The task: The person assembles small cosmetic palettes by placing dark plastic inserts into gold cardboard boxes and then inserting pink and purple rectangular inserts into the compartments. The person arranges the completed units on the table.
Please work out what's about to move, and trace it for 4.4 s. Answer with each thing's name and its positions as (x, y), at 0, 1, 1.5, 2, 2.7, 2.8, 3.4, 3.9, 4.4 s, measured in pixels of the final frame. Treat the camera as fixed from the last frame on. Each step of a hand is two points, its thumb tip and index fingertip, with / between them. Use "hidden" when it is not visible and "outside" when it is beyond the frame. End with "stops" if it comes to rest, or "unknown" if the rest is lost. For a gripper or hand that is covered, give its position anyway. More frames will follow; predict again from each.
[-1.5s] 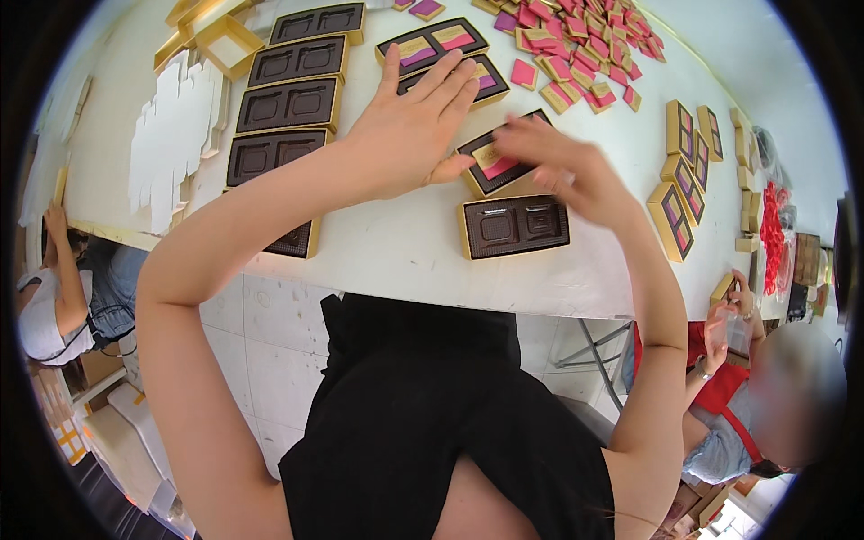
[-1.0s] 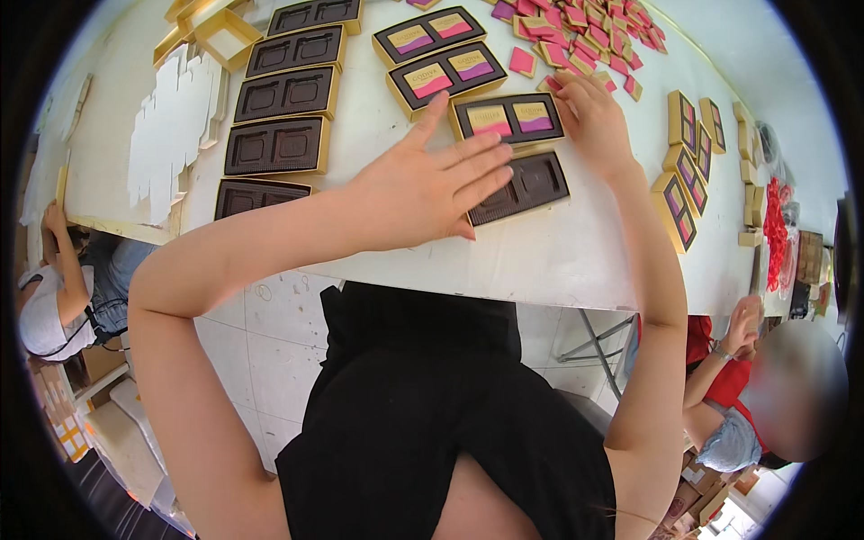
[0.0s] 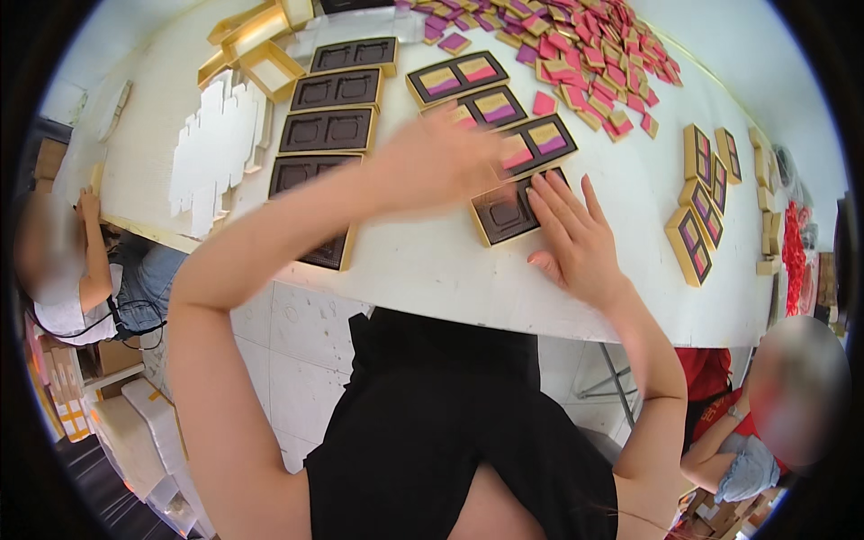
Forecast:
gold box with dark tray: (456, 77) (456, 77) (456, 77) (456, 77) (686, 175) (690, 172) hidden hidden hidden
gold box with dark tray: (478, 112) (478, 112) (478, 112) (478, 112) (681, 205) (685, 201) hidden hidden hidden
gold box with dark tray: (529, 147) (529, 147) (529, 147) (529, 147) (685, 238) (690, 234) hidden hidden hidden
gold box with dark tray: (521, 207) (512, 196) (516, 200) (522, 210) (675, 282) (680, 276) (718, 229) stops
gold box with dark tray: (354, 55) (354, 55) (354, 55) (354, 55) (354, 55) (354, 55) (342, 60) (369, 99) (490, 147)
gold box with dark tray: (336, 89) (336, 89) (336, 89) (336, 89) (336, 89) (336, 89) (335, 95) (374, 144) (480, 203)
gold box with dark tray: (328, 131) (328, 131) (328, 131) (328, 131) (328, 130) (331, 128) (349, 130) (392, 195) (476, 262)
gold box with dark tray: (319, 177) (319, 177) (319, 177) (319, 177) (332, 177) (334, 176) (376, 167) (560, 205) (583, 191)
gold box with dark tray: (313, 243) (313, 243) (313, 243) (313, 243) (331, 238) (336, 236) (387, 227) (560, 260) (582, 245)
left hand: (490, 191)/(511, 151) (483, 244)/(490, 227) (493, 250)/(499, 209) (376, 241)/(378, 140) (359, 225)/(353, 146) (365, 221)/(360, 145) (337, 110)/(337, 52) (392, 182)/(398, 113) (494, 253)/(517, 166)
right hand: (524, 251)/(534, 194) (523, 236)/(526, 193) (521, 235)/(527, 195) (427, 158)/(421, 89) (656, 215)/(668, 180) (664, 209)/(676, 176) (519, 175)/(514, 104) (539, 290)/(535, 221) (546, 271)/(558, 195)

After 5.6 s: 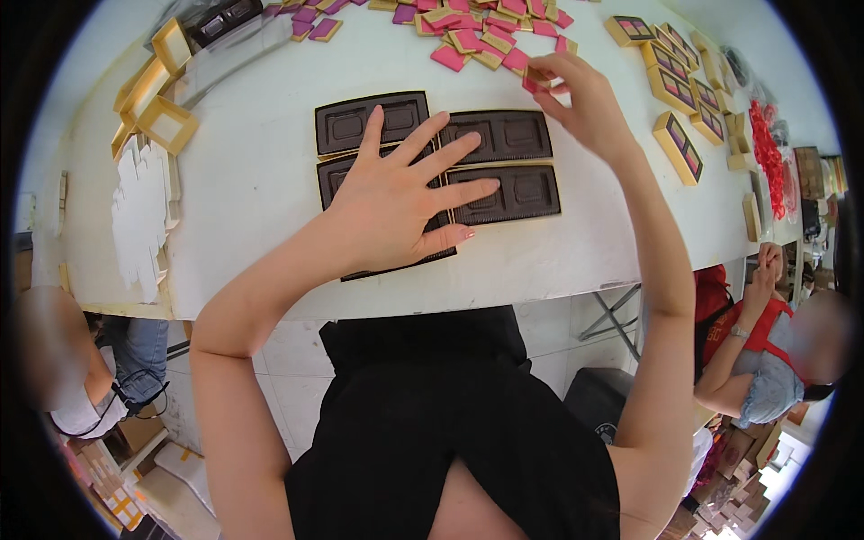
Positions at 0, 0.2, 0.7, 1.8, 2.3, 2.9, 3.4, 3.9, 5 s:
gold box with dark tray: (373, 123) (377, 122) hidden (348, 122) (345, 125) (345, 126) (343, 120) (350, 121) (352, 123)
gold box with dark tray: (374, 180) (377, 177) hidden (358, 176) (355, 178) (357, 177) (365, 175) (367, 175) (360, 180)
pink and gold square insert: (536, 81) (513, 110) (511, 98) (494, 118) stops
pink and gold square insert: (566, 46) (566, 46) (566, 46) (572, 50) (508, 162) (510, 176) stops
pink and gold square insert: hidden (522, 63) (522, 63) (522, 63) (522, 63) (522, 63) (518, 53) (362, 115) (356, 117)
right hand: (545, 96)/(536, 76) (573, 104)/(555, 85) (525, 108)/(511, 91) (567, 61)/(571, 51) (541, 169)/(517, 143) (537, 168)/(529, 138) (524, 41)/(511, 33) (381, 102)/(350, 105) (404, 180)/(396, 145)

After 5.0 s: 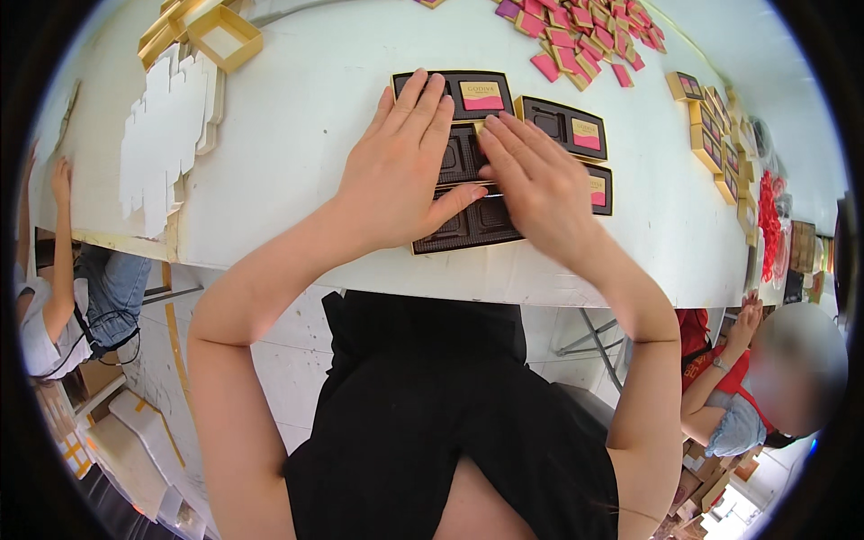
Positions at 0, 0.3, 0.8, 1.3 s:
gold box with dark tray: (467, 223) (467, 224) (473, 209) (468, 198)
pink and gold square insert: (483, 138) (483, 159) (491, 148) (491, 148)
left hand: (476, 190)/(444, 101) (476, 197)/(459, 107) (482, 229)/(498, 136) (459, 240)/(504, 206)
right hand: (487, 166)/(490, 131) (468, 246)/(488, 161) (559, 65)/(559, 48) (561, 71)/(556, 50)

